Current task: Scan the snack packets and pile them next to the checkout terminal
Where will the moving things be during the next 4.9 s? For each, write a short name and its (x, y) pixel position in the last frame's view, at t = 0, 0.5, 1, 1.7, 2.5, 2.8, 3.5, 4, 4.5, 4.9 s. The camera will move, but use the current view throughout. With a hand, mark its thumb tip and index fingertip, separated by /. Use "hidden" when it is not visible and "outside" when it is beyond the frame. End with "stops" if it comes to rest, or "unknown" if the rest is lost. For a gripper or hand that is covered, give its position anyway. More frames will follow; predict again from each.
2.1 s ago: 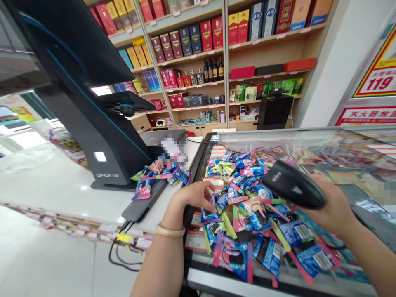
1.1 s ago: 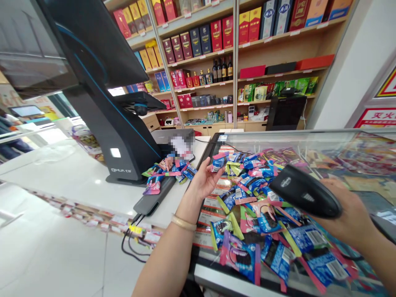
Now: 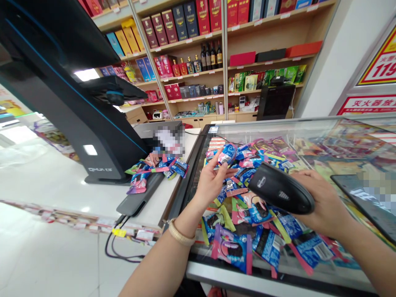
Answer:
black handheld barcode scanner: (282, 190) (283, 190) (293, 183) (297, 178) (294, 176) (288, 182) (281, 187) (283, 186) (293, 184) (294, 181)
blue snack packet with pink ends: (227, 155) (228, 155) (171, 146) hidden hidden hidden hidden hidden hidden hidden
blue snack packet with green ends: (220, 193) (220, 193) (220, 193) (220, 193) (208, 171) (212, 158) (216, 159) (217, 159) (158, 151) (158, 168)
left hand: (232, 162)/(226, 149) (231, 165)/(226, 149) (171, 146)/(173, 153) (169, 148)/(168, 146) (208, 179)/(208, 167) (212, 164)/(207, 152) (216, 165)/(209, 154) (217, 165)/(210, 153) (161, 155)/(149, 148) (167, 158)/(155, 147)
right hand: (285, 197)/(277, 188) (285, 197)/(278, 188) (291, 190)/(293, 184) (291, 187)/(295, 178) (292, 185)/(294, 186) (288, 190)/(284, 180) (281, 195)/(276, 184) (282, 195)/(276, 184) (292, 190)/(292, 183) (291, 188)/(290, 178)

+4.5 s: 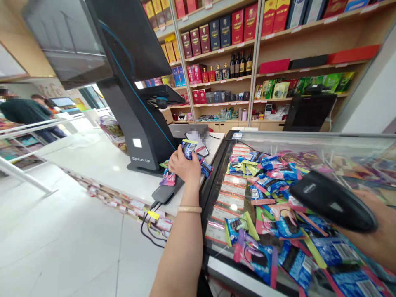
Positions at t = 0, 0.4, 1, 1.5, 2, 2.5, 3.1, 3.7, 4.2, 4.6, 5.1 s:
black handheld barcode scanner: (332, 202) (333, 199) (328, 196) (326, 195) (328, 199) (322, 199) (321, 201) (331, 200) (331, 197) (328, 197) (322, 197)
blue snack packet with green ends: (189, 149) (188, 164) (186, 185) stops
blue snack packet with green ends: hidden hidden (243, 166) (239, 167) (243, 164) (251, 167) (252, 168) (207, 148) (190, 154) (191, 159) (191, 159)
left hand: (192, 153)/(182, 145) (196, 156)/(187, 145) (237, 175)/(237, 159) (234, 175)/(233, 163) (240, 160)/(244, 165) (242, 162)/(253, 168) (244, 164)/(254, 167) (206, 153)/(201, 143) (199, 159)/(190, 149) (228, 160)/(232, 151) (236, 164)/(236, 158)
right hand: (330, 209)/(330, 201) (329, 206)/(328, 196) (327, 205)/(325, 198) (324, 206)/(323, 196) (326, 208)/(320, 195) (320, 211)/(313, 193) (317, 212)/(313, 196) (331, 209)/(328, 200) (329, 207)/(326, 197) (327, 206)/(322, 194) (321, 207)/(318, 195)

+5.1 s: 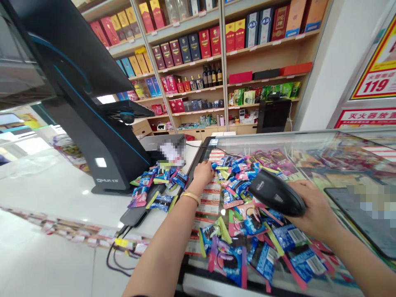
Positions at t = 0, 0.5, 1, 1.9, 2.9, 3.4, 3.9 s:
black handheld barcode scanner: (277, 194) (276, 197) (272, 202) (279, 198) (282, 193) (280, 192) (278, 196)
blue snack packet with pink ends: (213, 167) (211, 167) (222, 175) (183, 159) hidden hidden hidden
blue snack packet with green ends: (210, 237) (210, 237) (210, 237) (210, 237) (210, 237) (210, 233) (202, 179)
left hand: (212, 171)/(212, 166) (218, 171)/(215, 168) (228, 182)/(226, 173) (189, 158)/(188, 161) (218, 206)/(217, 207) (219, 220)/(218, 221) (207, 172)/(205, 173)
right hand: (276, 203)/(274, 192) (276, 206)/(270, 193) (277, 210)/(267, 200) (279, 208)/(273, 194) (280, 202)/(278, 196) (276, 202)/(276, 194) (277, 205)/(273, 193)

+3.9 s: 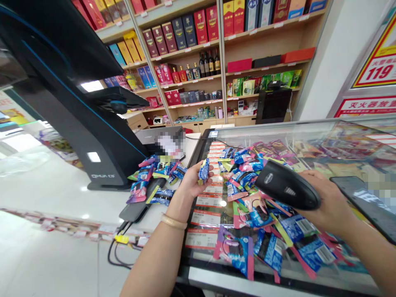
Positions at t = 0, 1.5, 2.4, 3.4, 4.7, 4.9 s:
black handheld barcode scanner: (287, 186) (288, 195) (293, 185) (291, 178) (280, 195) (281, 195)
blue snack packet with green ends: (204, 172) (204, 173) (142, 154) hidden hidden hidden
blue snack packet with purple and pink ends: (234, 251) (234, 251) (234, 251) (229, 217) (219, 168) (220, 168)
left hand: (208, 164)/(207, 165) (212, 164)/(211, 160) (137, 150)/(130, 147) (228, 235)/(228, 221) (213, 162)/(222, 168) (213, 162)/(222, 168)
right hand: (286, 196)/(281, 183) (289, 203)/(282, 192) (291, 194)/(289, 187) (290, 189)/(288, 182) (284, 204)/(274, 192) (284, 204)/(275, 194)

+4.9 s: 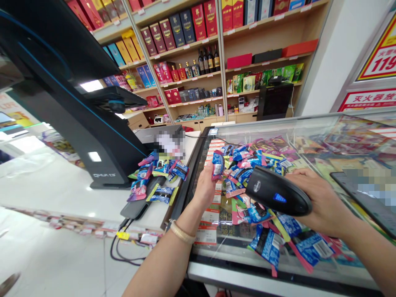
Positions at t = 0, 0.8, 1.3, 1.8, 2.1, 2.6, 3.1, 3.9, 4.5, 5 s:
black handheld barcode scanner: (278, 191) (290, 181) (291, 170) (289, 166) (288, 168) (290, 171) (282, 185) (286, 184) (291, 176) (295, 167)
blue snack packet with purple and pink ends: (218, 165) (147, 149) hidden hidden hidden hidden hidden hidden hidden hidden
blue snack packet with pink ends: hidden hidden hidden (236, 177) (238, 175) (232, 171) (226, 163) (220, 160) (154, 156) hidden
left hand: (211, 160)/(220, 165) (146, 148)/(141, 143) (146, 149)/(143, 144) (238, 173)/(232, 165) (244, 180)/(236, 171) (234, 183)/(229, 167) (224, 173)/(222, 164) (221, 169)/(214, 160) (161, 156)/(146, 150) (221, 171)/(222, 163)
right hand: (282, 200)/(272, 191) (290, 188)/(287, 180) (293, 179)/(293, 173) (291, 177)/(289, 169) (290, 179)/(287, 172) (292, 180)/(289, 174) (283, 193)/(278, 186) (285, 193)/(278, 180) (288, 188)/(288, 180) (294, 177)/(291, 171)

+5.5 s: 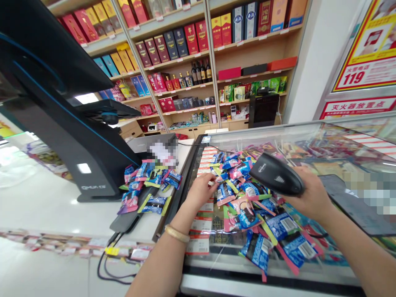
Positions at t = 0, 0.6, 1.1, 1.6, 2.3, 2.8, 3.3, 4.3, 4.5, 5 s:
black handheld barcode scanner: (278, 175) (274, 182) (268, 189) (270, 189) (277, 180) (276, 175) (275, 176) (266, 193) stops
blue snack packet with pink ends: (218, 180) (207, 164) (209, 164) (208, 163) (140, 163) hidden hidden hidden hidden hidden
blue snack packet with pink ends: (225, 193) (225, 193) (225, 193) (225, 193) (225, 193) (225, 193) (217, 193) (213, 174) (213, 175) (207, 174)
left hand: (216, 184)/(218, 184) (201, 165)/(197, 173) (206, 168)/(201, 174) (206, 168)/(201, 174) (142, 164)/(142, 163) (208, 176)/(204, 165) (219, 205)/(214, 191) (213, 188)/(215, 172) stops
right hand: (278, 185)/(275, 181) (274, 191)/(269, 182) (267, 200)/(261, 185) (267, 199)/(263, 186) (277, 190)/(277, 184) (277, 185)/(276, 180) (277, 186)/(274, 180) (268, 202)/(261, 192) (268, 201)/(264, 194) (270, 199)/(265, 191)

